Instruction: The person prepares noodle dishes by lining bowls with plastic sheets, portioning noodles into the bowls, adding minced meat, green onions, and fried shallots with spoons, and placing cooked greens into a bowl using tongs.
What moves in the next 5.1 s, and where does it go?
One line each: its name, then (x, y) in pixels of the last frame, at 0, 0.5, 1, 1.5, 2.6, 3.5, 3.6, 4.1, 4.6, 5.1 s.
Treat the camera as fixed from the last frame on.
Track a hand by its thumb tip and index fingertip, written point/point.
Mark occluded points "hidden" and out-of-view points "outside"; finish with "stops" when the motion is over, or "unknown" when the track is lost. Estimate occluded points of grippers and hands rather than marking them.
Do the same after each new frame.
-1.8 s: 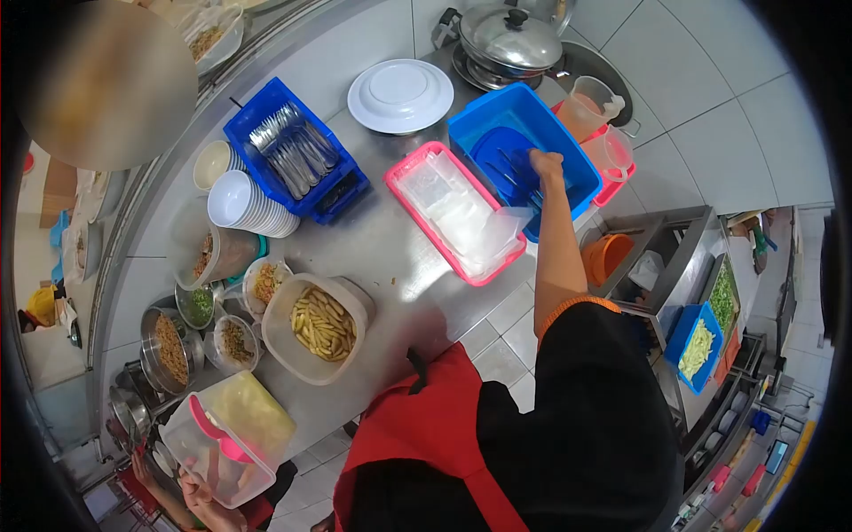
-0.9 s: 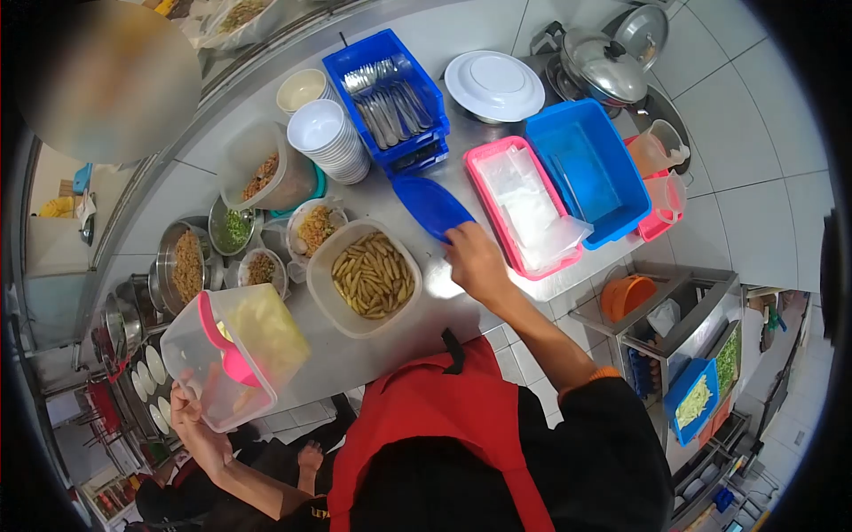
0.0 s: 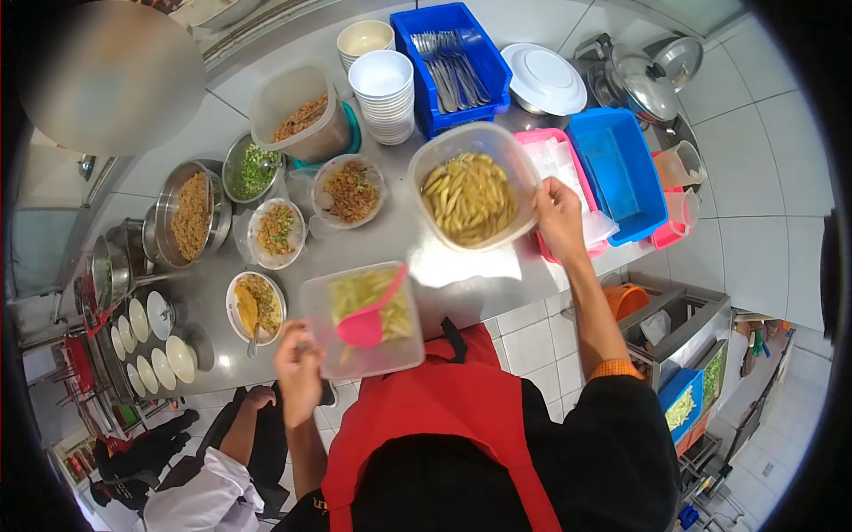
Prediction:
clear tub of pickles with pink ladle: (362, 319) (510, 264) (457, 261) stops
clear tub of green chilies: (473, 189) (492, 164) (472, 175) stops
plastic-lined noodle bowl with green onions: (276, 231) (276, 231) (276, 231) (276, 233) (93, 144) (109, 95) (103, 105) stops
plastic-lined noodle bowl with fried shallots: (349, 190) (349, 190) (349, 190) (347, 190) (137, 9) (150, 29) (151, 31) (151, 31) (151, 31) hidden
steel bowl of cooked greens: (109, 273) (109, 273) (109, 273) (109, 273) (109, 273) (109, 273) (109, 273) (108, 273) (144, 245) (189, 259)
metal tongs: hidden hidden hidden hidden hidden hidden (106, 293) (106, 293) (106, 293) (299, 175)
left hand: (316, 349)/(315, 346) (483, 289)/(479, 284) (272, 308)/(276, 302) (287, 255)/(290, 255) (87, 174)/(101, 160) (106, 101)/(120, 104) (89, 132)/(98, 134) (111, 298)/(113, 298) (140, 295)/(136, 295) (179, 310)/(174, 312)
right hand: (535, 191)/(533, 201) (544, 177)/(543, 188) (392, 249)/(407, 222) (362, 214)/(383, 187) outside outside outside (97, 173)/(100, 154) (136, 272)/(119, 260) (186, 272)/(170, 249)

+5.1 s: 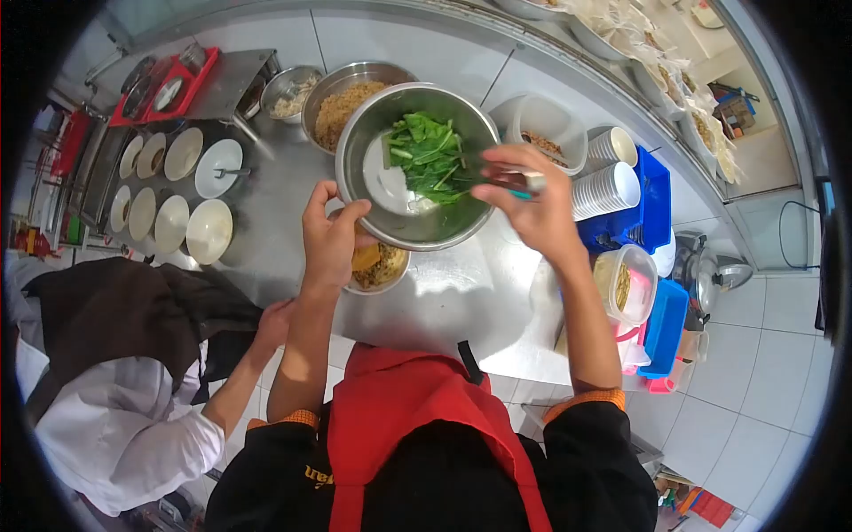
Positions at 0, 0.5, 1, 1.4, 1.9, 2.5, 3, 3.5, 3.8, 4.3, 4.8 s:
steel bowl of cooked greens: (418, 166) (451, 194) (431, 192) (431, 192) (375, 186) (258, 203) (261, 200) (280, 189) (307, 185) (264, 190) (269, 191)
metal tongs: (503, 182) (487, 210) (487, 195) (471, 192) (448, 166) (402, 201) (424, 196) (396, 181) (357, 185) (414, 204) (408, 203)
portion of cooked greens: hidden hidden hidden hidden (398, 208) (371, 220) (380, 223) stops
portion of cooked greens: hidden hidden hidden hidden hidden hidden hidden hidden (324, 201) (373, 218) (372, 221)
left hand: (365, 201)/(351, 196) (403, 228)/(392, 218) (384, 226)/(374, 217) (384, 225)/(371, 220) (336, 225)/(324, 221) (235, 251)/(226, 254) (236, 247)/(228, 251) (253, 235)/(243, 236) (274, 228)/(264, 226) (244, 231)/(235, 233) (244, 234)/(234, 237)
right hand: (479, 193)/(489, 159) (479, 213)/(488, 199) (474, 216)/(485, 191) (457, 203)/(474, 192) (450, 162)/(448, 165) (385, 211)/(395, 201) (404, 198)/(412, 199) (379, 185)/(388, 169) (343, 200)/(341, 180) (394, 206)/(406, 202) (394, 202)/(406, 195)

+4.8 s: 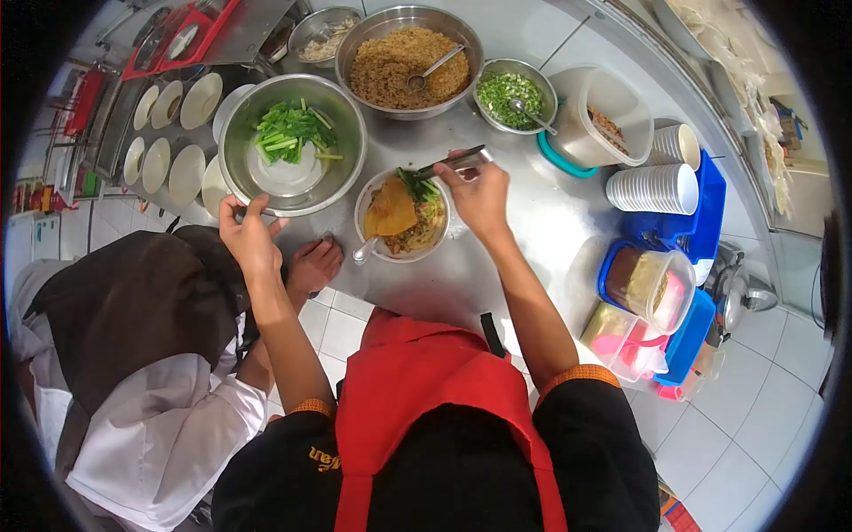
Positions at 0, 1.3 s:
steel bowl of cooked greens: (293, 145) (245, 36)
metal tongs: (450, 164) (253, 72)
left hand: (262, 195)/(250, 199) (214, 82)/(214, 81)
right hand: (439, 167)/(452, 160) (444, 232)/(481, 196)

